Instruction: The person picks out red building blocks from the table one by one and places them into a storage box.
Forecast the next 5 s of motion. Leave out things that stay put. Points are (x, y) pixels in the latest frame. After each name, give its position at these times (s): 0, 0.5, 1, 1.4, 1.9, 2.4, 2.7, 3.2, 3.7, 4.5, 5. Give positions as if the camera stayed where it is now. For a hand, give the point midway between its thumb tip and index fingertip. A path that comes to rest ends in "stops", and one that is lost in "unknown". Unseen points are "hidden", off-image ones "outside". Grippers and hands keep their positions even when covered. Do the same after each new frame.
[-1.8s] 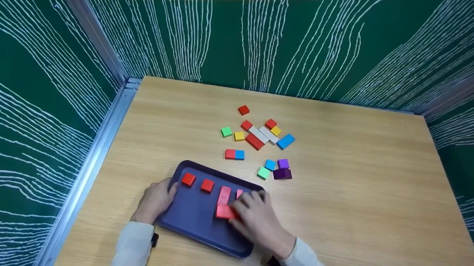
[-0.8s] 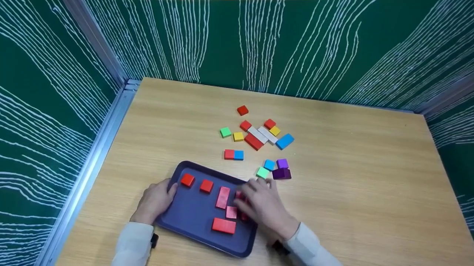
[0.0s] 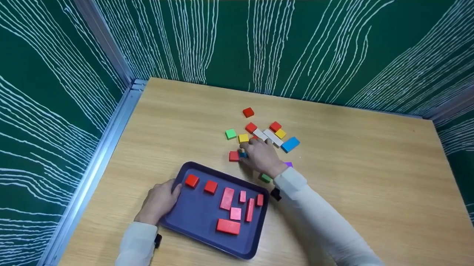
red square block: (234, 156) (233, 155) (234, 158) (224, 173) (204, 204) (207, 212) stops
right hand: (249, 154) (244, 155) (247, 158) (236, 172) (216, 201) (219, 209) (219, 208) (225, 192) (260, 149) (270, 150) (268, 151)

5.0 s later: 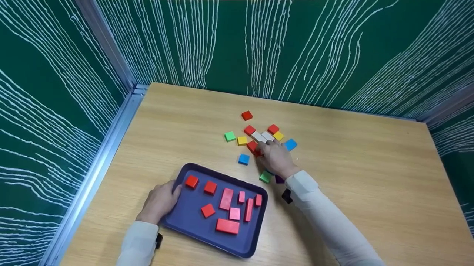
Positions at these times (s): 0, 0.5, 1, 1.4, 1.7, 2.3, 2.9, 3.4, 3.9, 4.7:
red rectangular block: (254, 148) (252, 148) (242, 155) (229, 187) (224, 224) (231, 243) (234, 244) stops
right hand: (266, 152) (267, 150) (257, 159) (245, 189) (240, 225) (247, 245) (249, 236) (277, 170) (284, 138) (278, 135)

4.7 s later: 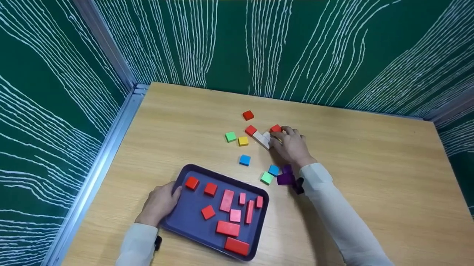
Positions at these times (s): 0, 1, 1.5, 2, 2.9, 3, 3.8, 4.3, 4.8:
red square block: (276, 129) (239, 170) (203, 197) (204, 201) stops
red square block: (250, 131) (250, 131) (250, 131) (250, 131) (250, 131) (250, 131) (250, 131) (252, 131) (229, 145)
right hand: (280, 136) (245, 182) (214, 211) (212, 212) (253, 158) (258, 150) (260, 139) (260, 139) (241, 157)

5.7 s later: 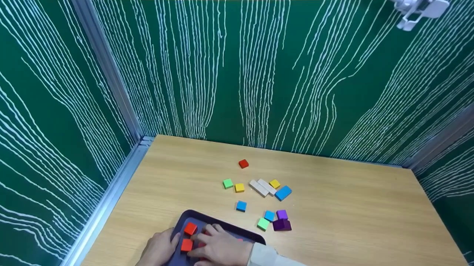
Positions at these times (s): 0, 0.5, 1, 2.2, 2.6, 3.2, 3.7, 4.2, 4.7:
red square block: (244, 164) (244, 164) (244, 164) (244, 164) (242, 162) (235, 174) (208, 203) (183, 251) outside
right hand: (200, 258) (201, 258) (210, 231) (248, 172) (247, 171) (241, 185) (217, 216) outside outside

